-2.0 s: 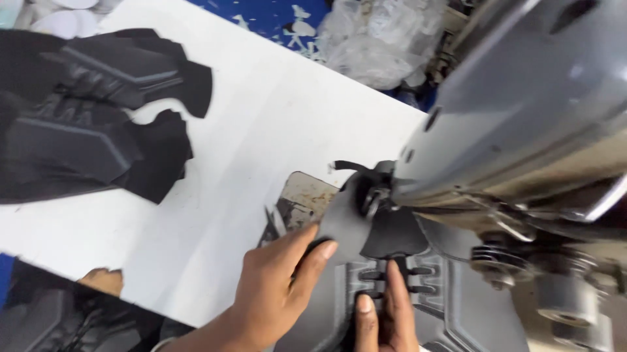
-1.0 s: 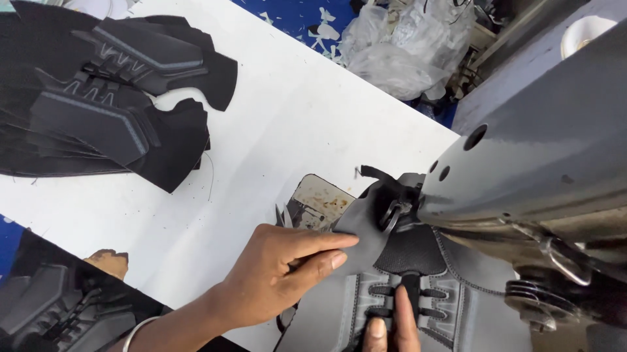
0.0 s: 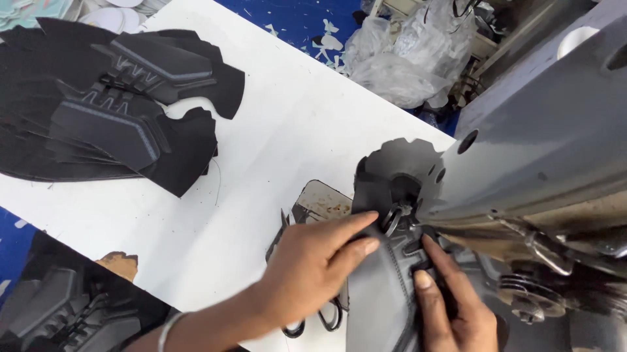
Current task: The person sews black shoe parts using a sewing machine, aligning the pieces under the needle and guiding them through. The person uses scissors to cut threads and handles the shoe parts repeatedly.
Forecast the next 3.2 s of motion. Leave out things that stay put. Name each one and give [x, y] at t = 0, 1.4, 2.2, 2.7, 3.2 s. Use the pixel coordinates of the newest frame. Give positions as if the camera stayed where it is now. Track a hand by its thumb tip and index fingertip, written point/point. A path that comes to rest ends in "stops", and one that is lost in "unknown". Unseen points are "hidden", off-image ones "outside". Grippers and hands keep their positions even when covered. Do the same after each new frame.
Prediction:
black shoe upper with toe cap: [416, 254] [431, 243] [409, 136] [392, 136] [423, 142]
left hand: [373, 246]/[374, 217] [382, 225]/[381, 189] [339, 136]/[337, 114] [319, 128]/[308, 128] [343, 138]/[347, 126]
right hand: [426, 275]/[437, 244] [438, 283]/[460, 250] [483, 265]/[477, 251] unknown

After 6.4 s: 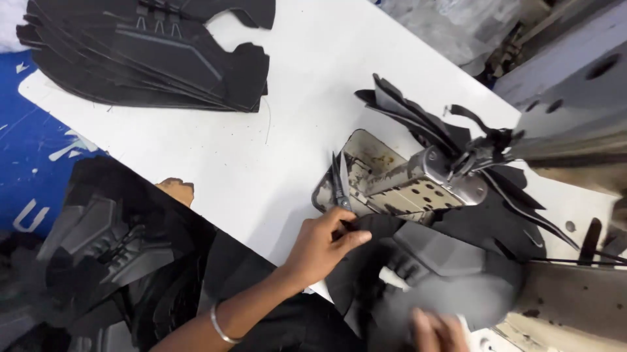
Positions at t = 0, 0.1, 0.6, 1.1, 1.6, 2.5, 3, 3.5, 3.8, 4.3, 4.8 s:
black shoe upper with lace pattern: [421, 264] [450, 268] [425, 253] [415, 247] [423, 263] [413, 345] outside outside outside outside [407, 334]
curved dark gray toe cap piece: hidden [385, 272] [348, 248] [341, 243] [344, 241] [355, 294] [353, 316] [356, 318] [356, 321] [371, 341] [344, 303]
left hand: [363, 235]/[353, 225] [352, 245]/[348, 234] [328, 231]/[342, 229] [331, 242]/[343, 231] [343, 236]/[339, 223] [328, 292]/[327, 284] [374, 306]/[372, 294] [367, 302]/[364, 315] [363, 301]/[367, 316] [381, 322]/[379, 323] [372, 289]/[366, 286]

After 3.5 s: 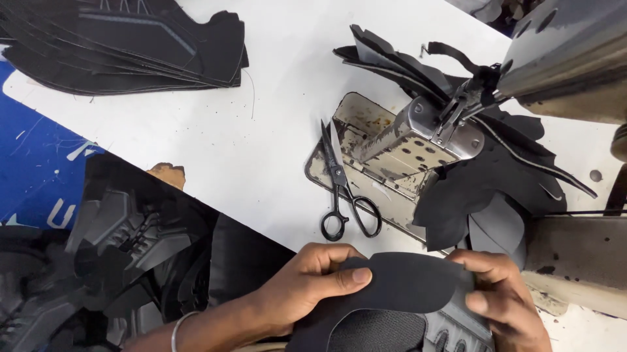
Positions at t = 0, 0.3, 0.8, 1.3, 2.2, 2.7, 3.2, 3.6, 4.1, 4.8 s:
black shoe upper with lace pattern: [416, 330] [417, 333] [425, 343] [410, 307] [408, 311] [445, 323] [416, 325] [428, 289] [425, 148] [425, 134]
curved dark gray toe cap piece: [358, 293] [359, 298] [376, 317] [355, 277] [339, 277] [361, 300] [378, 292] [389, 272] [313, 210] [310, 191]
left hand: [366, 276]/[365, 290] [361, 276]/[368, 291] [376, 296]/[377, 297] [368, 262]/[365, 260] [354, 262]/[357, 261] [352, 302]/[342, 281] [366, 291]/[364, 280] [385, 269]/[407, 237] [395, 122]/[420, 116] [396, 102]/[419, 96]
right hand: [454, 297]/[446, 293] [458, 310]/[446, 269] [474, 319]/[464, 294] [452, 275]/[440, 257] [441, 280]/[428, 261] [451, 314]/[443, 286] [429, 290]/[431, 277] [431, 265]/[432, 255] [473, 141]/[486, 129] [470, 124]/[476, 113]

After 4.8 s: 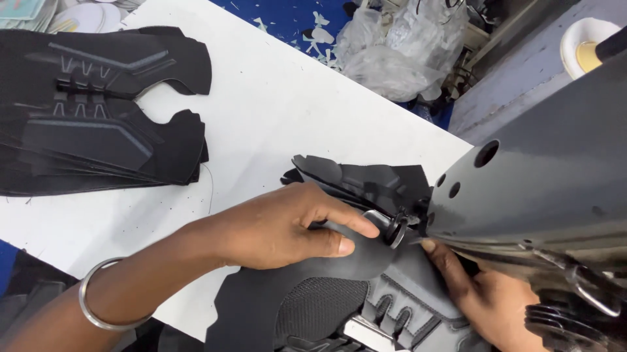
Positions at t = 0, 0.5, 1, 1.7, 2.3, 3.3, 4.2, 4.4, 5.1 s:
black shoe upper with toe cap: [367, 184] [367, 184] [367, 184] [367, 184] [367, 184] [326, 119] outside outside outside
black shoe upper with lace pattern: [377, 303] [386, 287] [404, 284] [424, 259] [414, 230] [414, 301] stops
curved dark gray toe cap piece: [269, 284] [281, 287] [294, 291] [340, 319] [359, 319] [362, 330] stops
black-handled scissors: [297, 289] [297, 289] [297, 289] [297, 289] [297, 289] [351, 276] [318, 271] [309, 270] [289, 304]
left hand: [348, 249]/[374, 234] [353, 234]/[374, 217] [358, 232]/[378, 211] [356, 250]/[363, 232] [357, 254]/[361, 224] [208, 159]/[191, 127] outside outside outside
right hand: [428, 249]/[434, 234] [433, 325]/[435, 316] [364, 303]/[366, 275] [416, 310]/[389, 268] [445, 319]/[420, 265] [345, 298]/[343, 291] unknown

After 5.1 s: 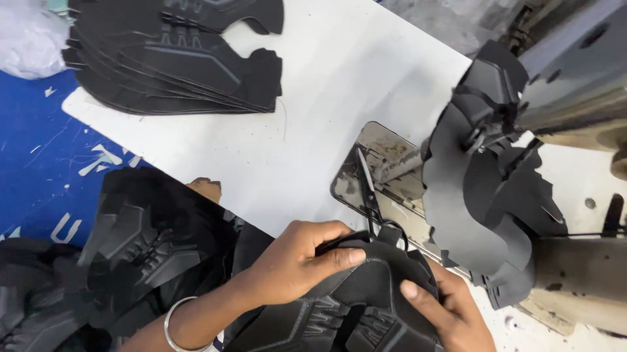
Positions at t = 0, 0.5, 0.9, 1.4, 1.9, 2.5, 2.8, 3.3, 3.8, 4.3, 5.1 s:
black shoe upper with toe cap: [353, 308] [362, 308] [362, 311] [359, 313] [350, 309] [350, 309] [334, 299] [341, 304] [340, 302] [334, 279] [331, 270]
left hand: [360, 254]/[346, 264] [359, 276]/[363, 268] [363, 288]/[369, 265] [362, 295]/[356, 283] [350, 328]/[327, 320] [344, 316]/[343, 308] [348, 248]/[359, 256] [348, 260]/[352, 262] [328, 260]/[341, 256] [313, 232]/[318, 238] [286, 212]/[286, 231]
right hand: [407, 280]/[398, 260] [404, 294]/[397, 283] [392, 290]/[380, 274] [373, 291]/[372, 284] [375, 317]/[358, 293] [382, 304]/[372, 286] [384, 263]/[369, 253] [389, 257]/[375, 251] [373, 247]/[362, 245] [397, 238]/[386, 229] [391, 238]/[388, 225]

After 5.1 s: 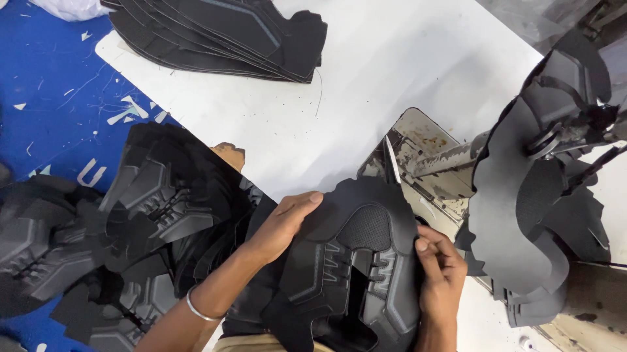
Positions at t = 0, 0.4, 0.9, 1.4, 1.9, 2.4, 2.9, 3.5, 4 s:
black shoe upper with toe cap: [358, 269] [377, 307] [374, 351] outside outside [341, 277] [322, 266] [326, 263] [349, 254]
left hand: [314, 200]/[311, 218] [327, 311]/[344, 276] outside outside outside outside outside outside outside
right hand: [420, 243]/[418, 229] [423, 317]/[436, 283] outside outside outside [423, 317]/[405, 282] [407, 295]/[387, 276] [406, 284]/[384, 275] [426, 283]/[397, 257]

